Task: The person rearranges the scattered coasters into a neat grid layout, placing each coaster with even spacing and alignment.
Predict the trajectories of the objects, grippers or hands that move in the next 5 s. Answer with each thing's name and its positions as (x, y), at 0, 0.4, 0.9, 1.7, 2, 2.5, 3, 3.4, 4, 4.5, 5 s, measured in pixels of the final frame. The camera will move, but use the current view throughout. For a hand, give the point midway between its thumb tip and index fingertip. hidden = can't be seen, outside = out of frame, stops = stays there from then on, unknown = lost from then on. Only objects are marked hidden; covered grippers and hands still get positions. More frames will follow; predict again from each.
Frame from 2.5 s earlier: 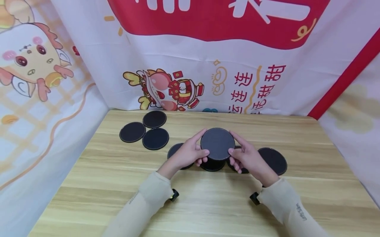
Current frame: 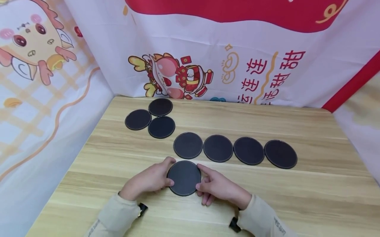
round greenish-black coaster: (161, 127) (161, 127) (161, 127) (161, 127) (161, 127) (161, 127) (162, 127) (165, 123) (177, 123) (189, 130) (201, 142)
left hand: (173, 172) (171, 172) (171, 171) (173, 168) (166, 156) (149, 126) (149, 124) (151, 122) (162, 122) (174, 126) (188, 135)
right hand: (194, 174) (194, 173) (194, 171) (194, 171) (195, 163) (174, 125) (167, 119) (173, 116) (184, 117) (196, 124) (211, 137)

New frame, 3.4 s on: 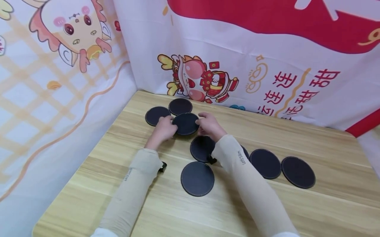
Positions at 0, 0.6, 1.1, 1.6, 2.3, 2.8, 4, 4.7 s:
round greenish-black coaster: (186, 124) (197, 125) (209, 133) (221, 147) (227, 167) (228, 182) (230, 187) (230, 187)
left hand: (172, 121) (183, 122) (196, 127) (209, 138) (217, 158) (220, 174) (221, 177) (223, 175)
right hand: (194, 118) (205, 120) (218, 129) (231, 143) (237, 163) (237, 178) (235, 184) (235, 185)

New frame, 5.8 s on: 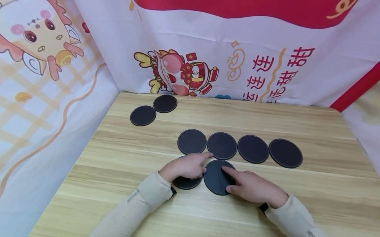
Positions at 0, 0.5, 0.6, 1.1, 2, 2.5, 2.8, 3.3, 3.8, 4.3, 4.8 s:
round black coaster: (143, 115) (143, 115) (143, 115) (143, 115) (151, 126) (150, 124) (154, 111) (163, 106) (174, 108) (190, 113) (205, 122)
left hand: (206, 161) (189, 144) (179, 136) (143, 122) (144, 123) (140, 120) (143, 112) (150, 105) (160, 104) (175, 108) (190, 114)
right hand: (220, 176) (222, 176) (222, 176) (219, 163) (161, 122) (158, 118) (168, 107) (173, 101) (183, 100) (200, 106) (216, 115)

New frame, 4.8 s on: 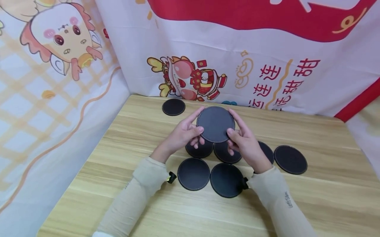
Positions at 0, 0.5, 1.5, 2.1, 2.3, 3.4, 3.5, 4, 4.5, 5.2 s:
round black coaster: (216, 124) (227, 131) (259, 168) (259, 176) (260, 177) (263, 182) stops
left hand: (201, 117) (212, 124) (244, 159) (246, 165) (247, 167) (249, 175) (250, 175) stops
right hand: (225, 118) (236, 127) (267, 163) (265, 170) (266, 172) (269, 175) stops

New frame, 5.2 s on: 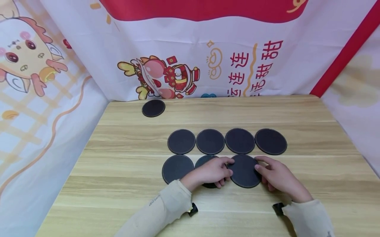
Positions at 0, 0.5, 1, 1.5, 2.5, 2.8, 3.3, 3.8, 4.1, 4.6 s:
round black coaster: (153, 108) (153, 108) (153, 108) (157, 108) (166, 106) (169, 102) (173, 98) (185, 98) (193, 102) (214, 113)
left hand: (231, 167) (203, 140) (152, 110) (149, 112) (159, 108) (160, 104) (163, 95) (173, 95) (182, 99) (200, 108)
right hand: (251, 162) (252, 157) (222, 128) (182, 112) (174, 101) (175, 96) (181, 94) (193, 94) (202, 98) (222, 107)

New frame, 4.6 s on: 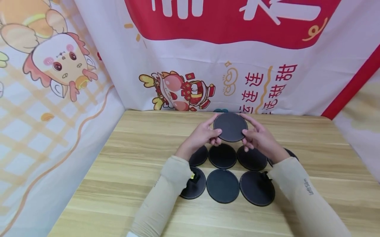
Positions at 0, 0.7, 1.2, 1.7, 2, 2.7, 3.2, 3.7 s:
round black coaster: (230, 127) (269, 153) (287, 172) (292, 189) (292, 193) (296, 195) (294, 193) hidden
left hand: (217, 121) (255, 144) (272, 160) (277, 179) (275, 184) (277, 191) (278, 191) unknown
right hand: (238, 122) (277, 146) (296, 165) (301, 182) (299, 185) stops

